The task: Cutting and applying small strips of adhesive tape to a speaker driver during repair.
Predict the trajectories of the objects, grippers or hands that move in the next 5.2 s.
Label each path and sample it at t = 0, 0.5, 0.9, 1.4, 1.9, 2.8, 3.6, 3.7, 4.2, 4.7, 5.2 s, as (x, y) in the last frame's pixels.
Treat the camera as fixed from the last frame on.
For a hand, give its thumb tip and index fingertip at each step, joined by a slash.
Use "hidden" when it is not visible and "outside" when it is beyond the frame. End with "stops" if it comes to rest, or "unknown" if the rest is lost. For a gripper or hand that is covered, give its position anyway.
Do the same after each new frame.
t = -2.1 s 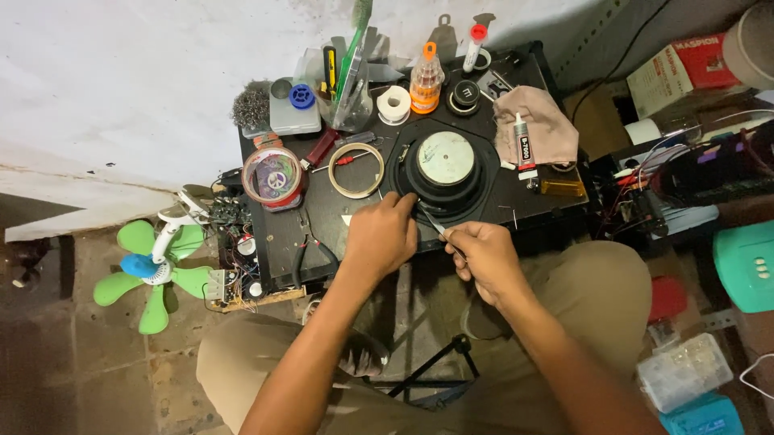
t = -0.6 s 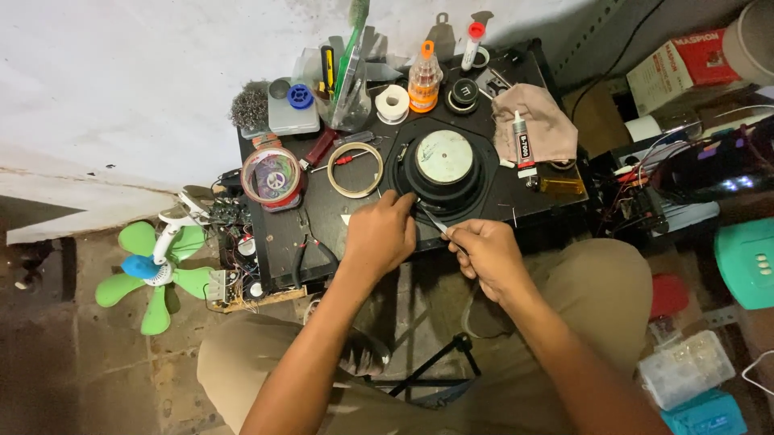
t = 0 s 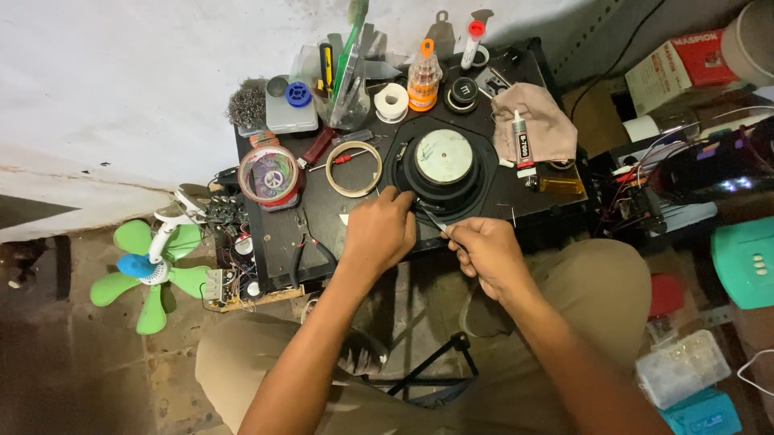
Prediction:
metal tweezers: (438, 224) (442, 223) (444, 224) (444, 222) (441, 219) (459, 227) (436, 211) (433, 209) stops
left hand: (403, 215)/(410, 201) (403, 215)/(410, 203) (405, 215)/(411, 203) (385, 202)/(399, 191) (405, 216)/(414, 202) (383, 198)/(401, 189) (354, 169)/(375, 159) stops
right hand: (450, 232)/(446, 233) (455, 232)/(452, 235) (457, 232)/(452, 232) (457, 230)/(453, 231) (457, 233)/(453, 232) (484, 242)/(475, 243) (451, 225)/(453, 227) (447, 223)/(450, 225) (435, 217)/(441, 222) (445, 222)/(449, 228) (440, 223)/(445, 227)

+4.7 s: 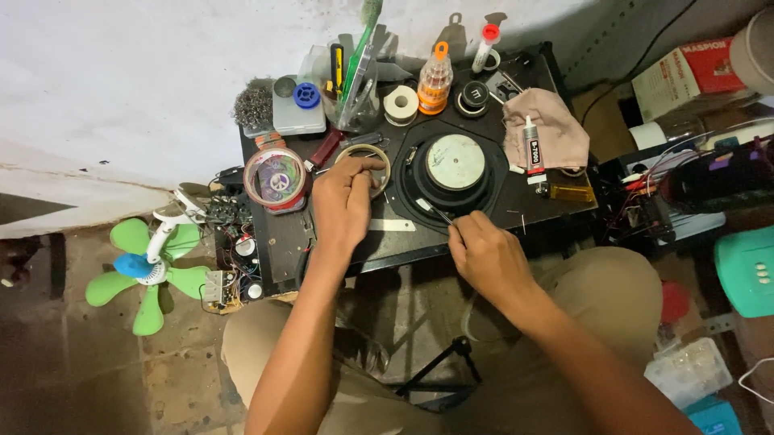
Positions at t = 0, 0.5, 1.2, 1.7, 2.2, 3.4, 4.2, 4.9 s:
metal tweezers: (441, 215) (440, 214) (433, 235) (356, 236) (374, 242) stops
left hand: (362, 174)/(384, 166) (362, 174)/(384, 165) (337, 175)/(359, 161) (304, 184)/(324, 164) (314, 184)/(336, 165) (332, 190)/(355, 176) (332, 188)/(355, 174) (362, 176)/(382, 163)
right hand: (455, 229)/(459, 235) (450, 230)/(455, 234) (444, 247)/(449, 250) (371, 241)/(372, 239) (417, 244)/(420, 214) (423, 265)/(421, 200) (417, 257)/(413, 209) (448, 198)/(446, 133)

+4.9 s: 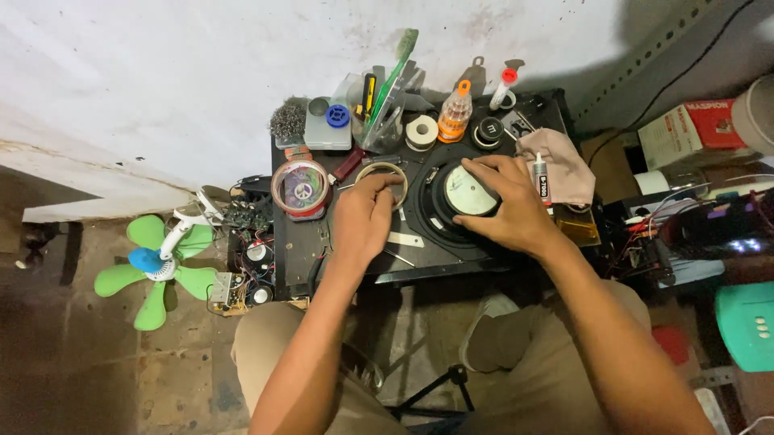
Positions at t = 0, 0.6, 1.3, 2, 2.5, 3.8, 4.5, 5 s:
black speaker driver: (463, 198) (474, 162) (492, 160) (490, 163) (481, 169) (479, 171) (470, 205) (463, 218)
left hand: (384, 191)/(403, 181) (401, 170)/(402, 143) (426, 185)/(425, 156) (419, 181)/(410, 153) (391, 173)/(405, 154) (403, 168)/(409, 141) (402, 164)/(418, 123) (389, 173)/(419, 142)
right hand: (460, 219)/(464, 160) (465, 184)/(517, 124) (468, 186)/(538, 142) (448, 223)/(503, 211) (443, 221)/(505, 207) (447, 203)/(538, 154) (475, 185)/(502, 150) (456, 193)/(498, 163)

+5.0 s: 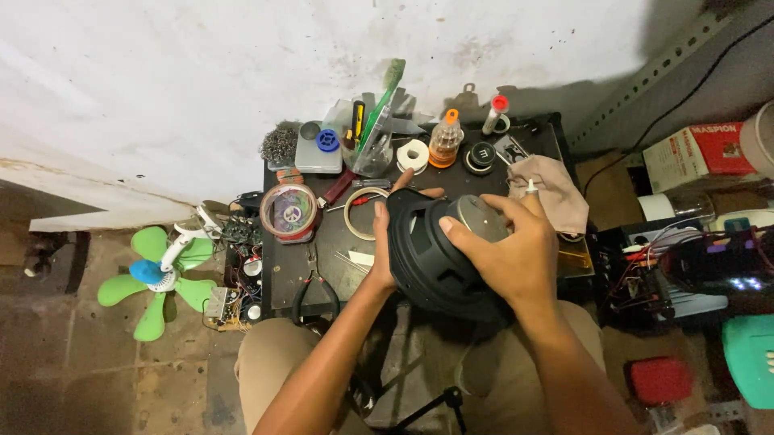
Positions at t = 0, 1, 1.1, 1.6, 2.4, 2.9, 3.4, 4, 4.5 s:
left hand: (377, 204)/(410, 172) (394, 202)/(409, 178) (398, 201)/(413, 177) (393, 193)/(413, 172) (411, 281)/(426, 239) (423, 308)/(407, 233) (429, 306)/(405, 228) (430, 296)/(409, 227) (429, 293)/(406, 224)
right hand: (441, 229)/(486, 198) (455, 227)/(477, 210) (455, 227)/(476, 207) (449, 244)/(472, 204) (447, 248)/(482, 199) (427, 270)/(453, 217) (426, 265)/(454, 216) (428, 266)/(461, 216) (429, 266)/(461, 218)

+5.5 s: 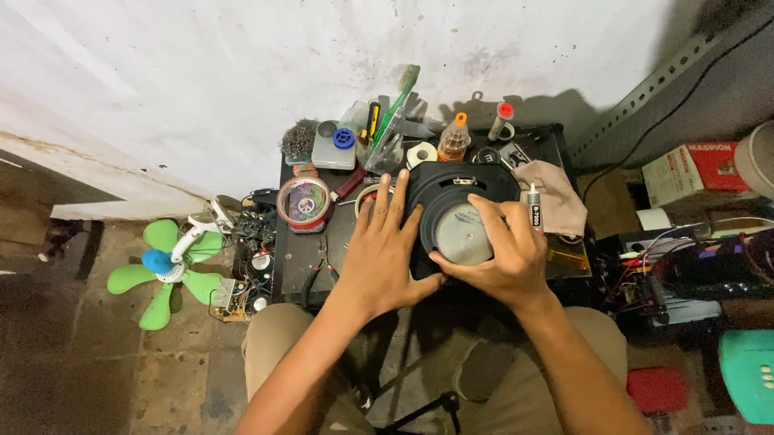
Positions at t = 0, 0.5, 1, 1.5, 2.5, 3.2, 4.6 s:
black speaker driver: (462, 219) (462, 217) (470, 204) (472, 202) (480, 204) (484, 215) (460, 204)
left hand: (437, 279)/(418, 208) (435, 276)/(417, 205) (434, 259)/(416, 205) (434, 257)/(419, 201) (445, 259)/(416, 186) (440, 251)/(432, 232) (402, 242)/(426, 191)
right hand: (439, 244)/(474, 199) (435, 244)/(476, 202) (436, 247)/(474, 222) (439, 244)/(480, 215) (485, 218)/(537, 177) (477, 224)/(529, 176) (417, 245)/(478, 205)

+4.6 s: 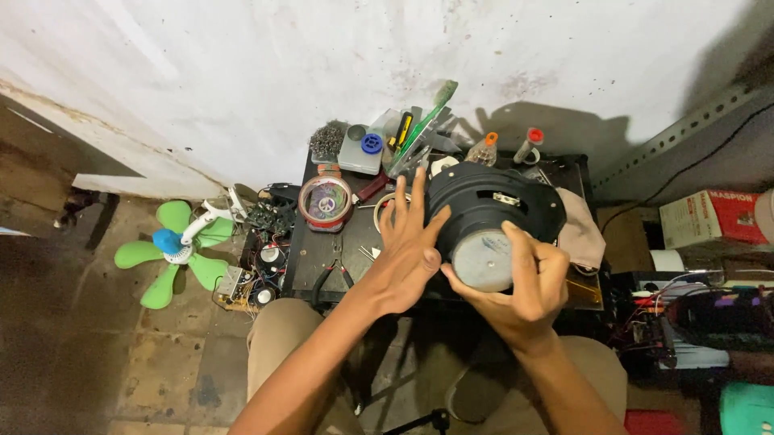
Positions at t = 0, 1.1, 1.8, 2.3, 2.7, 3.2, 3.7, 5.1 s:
black speaker driver: (491, 222) (497, 227) (502, 227) (507, 224) (502, 226) (501, 226) (500, 225) (522, 221)
left hand: (434, 253)/(455, 206) (462, 271)/(450, 212) (464, 281)/(453, 211) (469, 276)/(458, 204) (468, 279)/(455, 211) (463, 280)/(452, 213) (473, 287)/(452, 214) (447, 258)/(449, 231)
right hand: (441, 258)/(510, 226) (447, 264)/(515, 234) (452, 270)/(523, 240) (456, 266)/(525, 237) (454, 269)/(518, 241) (453, 269)/(521, 240) (455, 268)/(523, 242) (487, 247)/(572, 223)

